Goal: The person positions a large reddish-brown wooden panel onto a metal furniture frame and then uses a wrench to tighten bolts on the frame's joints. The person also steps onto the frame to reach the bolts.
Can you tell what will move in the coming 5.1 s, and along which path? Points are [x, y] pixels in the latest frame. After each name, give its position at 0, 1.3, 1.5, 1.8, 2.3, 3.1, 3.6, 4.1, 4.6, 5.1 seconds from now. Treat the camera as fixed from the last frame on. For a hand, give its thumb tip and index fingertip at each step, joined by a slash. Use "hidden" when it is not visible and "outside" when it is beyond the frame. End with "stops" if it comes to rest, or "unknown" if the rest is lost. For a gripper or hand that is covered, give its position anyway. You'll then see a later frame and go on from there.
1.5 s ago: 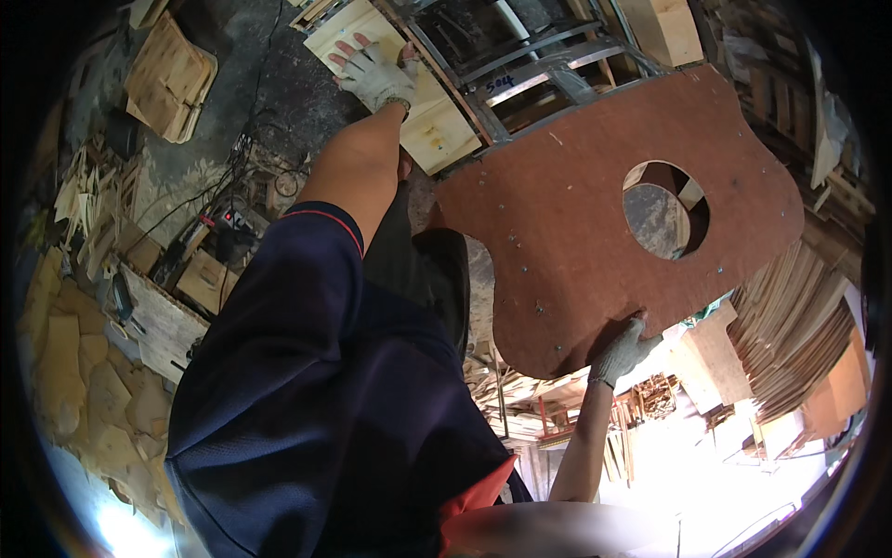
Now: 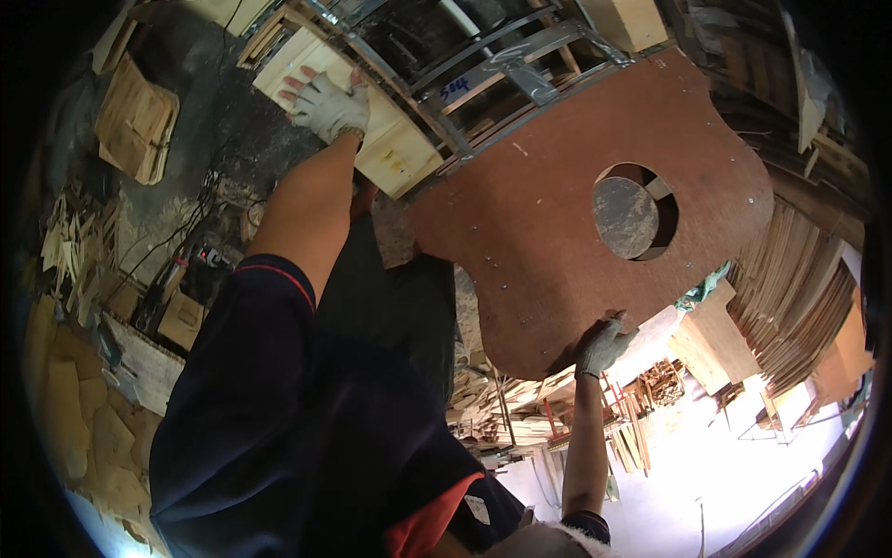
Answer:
large reddish-brown wooden panel with round hole: [588, 216] [578, 198] [576, 196] [577, 194] [576, 193] [571, 195] [569, 196] [562, 191] [559, 182] [553, 177]
left hand: [358, 71]/[304, 67] [349, 78]/[300, 75] [347, 78]/[299, 75] [346, 77]/[297, 74] [348, 78]/[298, 76] [349, 83]/[301, 77] stops
right hand: [626, 311]/[630, 321] [606, 296]/[597, 307] [605, 296]/[594, 305] [600, 295]/[600, 306] [597, 294]/[593, 304] [604, 294]/[606, 307] [601, 293]/[604, 306] [590, 286]/[591, 295] [585, 279]/[587, 286] [579, 274]/[582, 279]

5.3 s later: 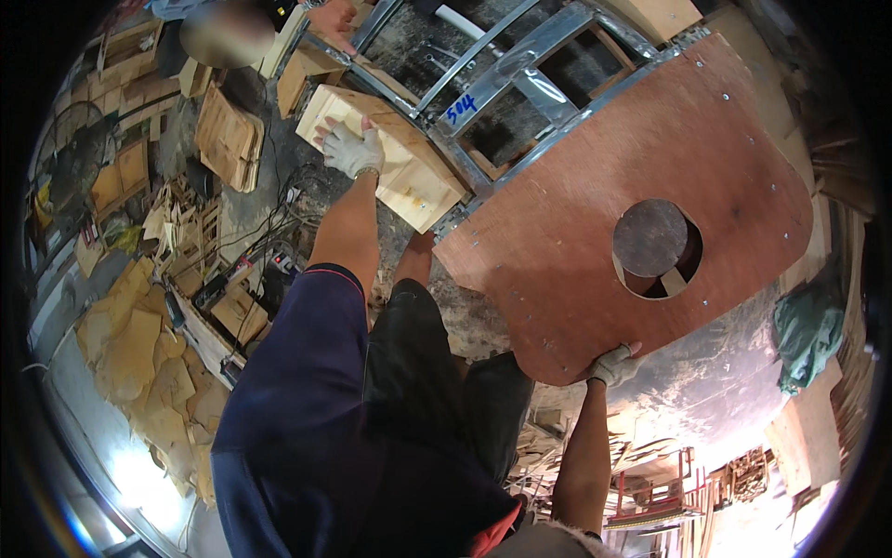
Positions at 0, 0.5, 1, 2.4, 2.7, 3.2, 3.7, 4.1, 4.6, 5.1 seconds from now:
large reddish-brown wooden panel with round hole: [619, 216] [617, 221] [629, 228] [649, 232] [645, 227] [639, 222] [635, 217] [632, 216] [603, 217] [611, 209]
left hand: [367, 118]/[326, 119] [363, 119]/[333, 122] [372, 121]/[336, 120] [380, 122]/[341, 120] [379, 121]/[341, 119] [382, 121]/[343, 118] stops
right hand: [641, 340]/[648, 344] [642, 335]/[647, 339] [649, 333]/[644, 338] [657, 322]/[663, 320] [654, 313]/[660, 315] [650, 302]/[644, 305] [646, 293]/[644, 298] [645, 289]/[637, 290] [626, 176]/[658, 164] [630, 85]/[668, 85]

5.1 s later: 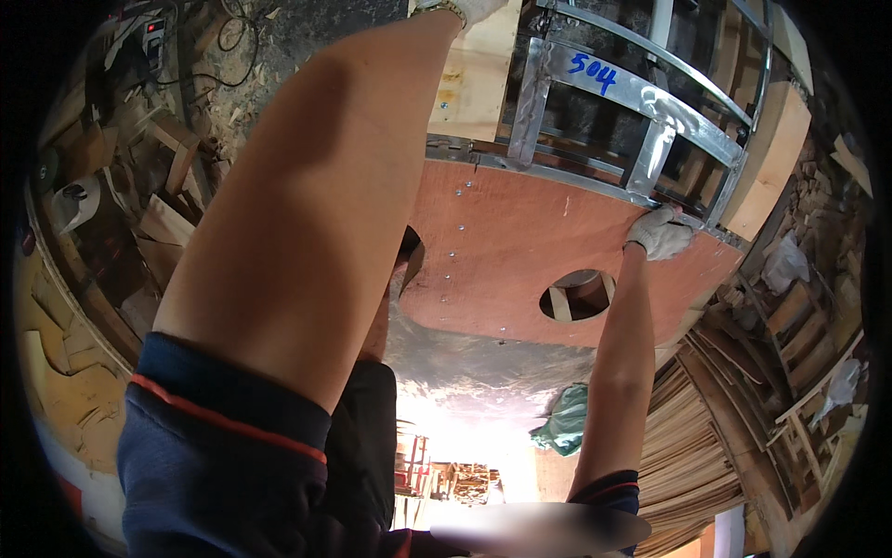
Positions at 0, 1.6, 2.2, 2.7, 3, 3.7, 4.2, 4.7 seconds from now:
large reddish-brown wooden panel with round hole: [557, 254] [577, 254] [589, 257] [584, 255] [584, 254] [596, 256] stops
left hand: outside outside [689, 143]/[691, 116] [686, 148]/[689, 115] [684, 146]/[690, 115] [679, 139]/[690, 108] [675, 132]/[685, 101] [675, 131]/[686, 102]
right hand: [679, 205]/[691, 230] [636, 192]/[665, 220] [630, 184]/[662, 214] [620, 182]/[648, 209] [620, 183]/[649, 209] [681, 260]/[684, 278] [676, 253]/[678, 271] [677, 252]/[678, 270]

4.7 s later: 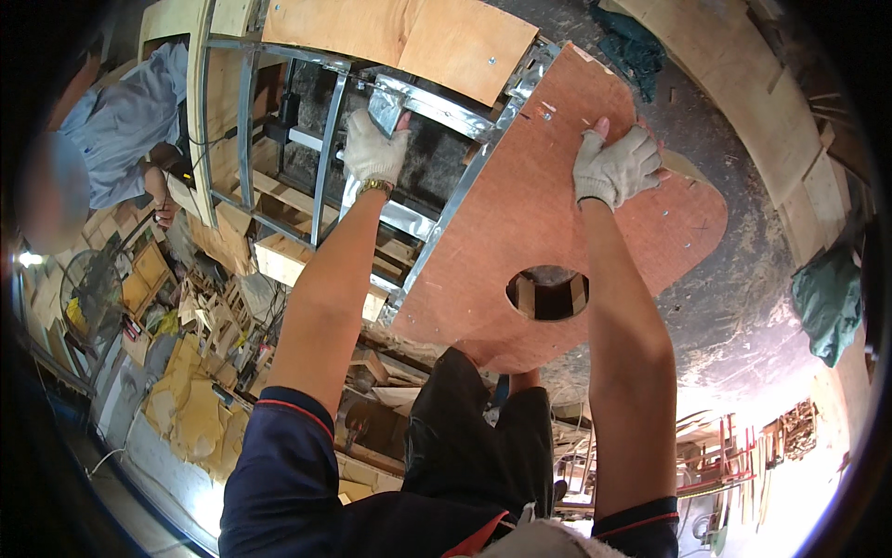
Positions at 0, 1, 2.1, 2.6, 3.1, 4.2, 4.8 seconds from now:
large reddish-brown wooden panel with round hole: [546, 233] [529, 248] [530, 244] [532, 242] [535, 240] [533, 248] [536, 255]
left hand: [410, 118]/[367, 117] [420, 108]/[367, 82] [419, 110]/[374, 99] [416, 114]/[373, 113] [417, 116]/[369, 112] [423, 110]/[372, 95] [423, 106]/[375, 85]
right hand: [599, 122]/[639, 122] [619, 105]/[659, 114] [618, 111]/[656, 116] [612, 116]/[650, 122] [610, 119]/[649, 124] [625, 111]/[661, 124] [635, 102]/[668, 117]

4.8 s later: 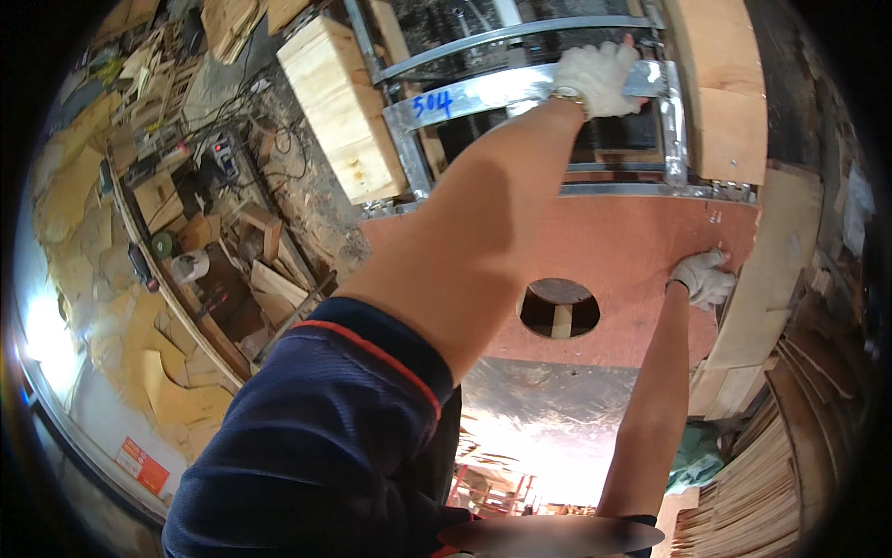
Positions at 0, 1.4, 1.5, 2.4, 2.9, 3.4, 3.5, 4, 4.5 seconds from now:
large reddish-brown wooden panel with round hole: [557, 268] [506, 261] stops
left hand: [642, 103]/[628, 46] [335, 50]/[297, 48] [342, 51]/[301, 48] [324, 60]/[290, 60] [322, 55]/[278, 57] [304, 51]/[269, 56] [303, 52]/[269, 56] [300, 52]/[272, 59] [302, 46]/[323, 32]
right hand: [726, 252]/[727, 275] [527, 248]/[592, 247] [531, 256]/[590, 245] [472, 31]/[492, 22] [489, 29]/[503, 27] [476, 33]/[487, 33] [475, 35]/[486, 36] [473, 25]/[483, 30] outside

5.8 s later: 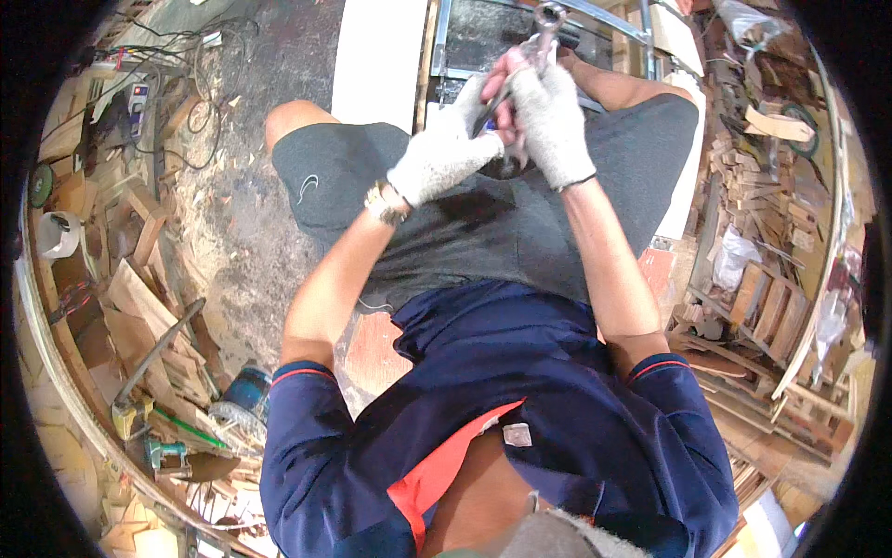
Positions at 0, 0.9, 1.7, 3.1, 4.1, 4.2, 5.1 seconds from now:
open-ended steel wrench: [502, 98] [359, 71] [385, 63] [459, 59] [475, 67] [469, 68] hidden
steel socket wrench: [538, 63] [480, 123] [469, 132] [468, 122] [504, 59] [501, 57] [462, 147]
left hand: [497, 127]/[492, 81] [350, 49]/[369, 70] [361, 42]/[386, 55] [444, 13]/[451, 42] [468, 25]/[469, 28] [469, 24]/[468, 19] [484, 15]/[478, 8]
right hand: [516, 53]/[494, 74] [466, 116]/[467, 116] [456, 130]/[458, 117] [463, 126]/[460, 120] [490, 21]/[484, 45] [486, 21]/[482, 45] [459, 146]/[458, 121]

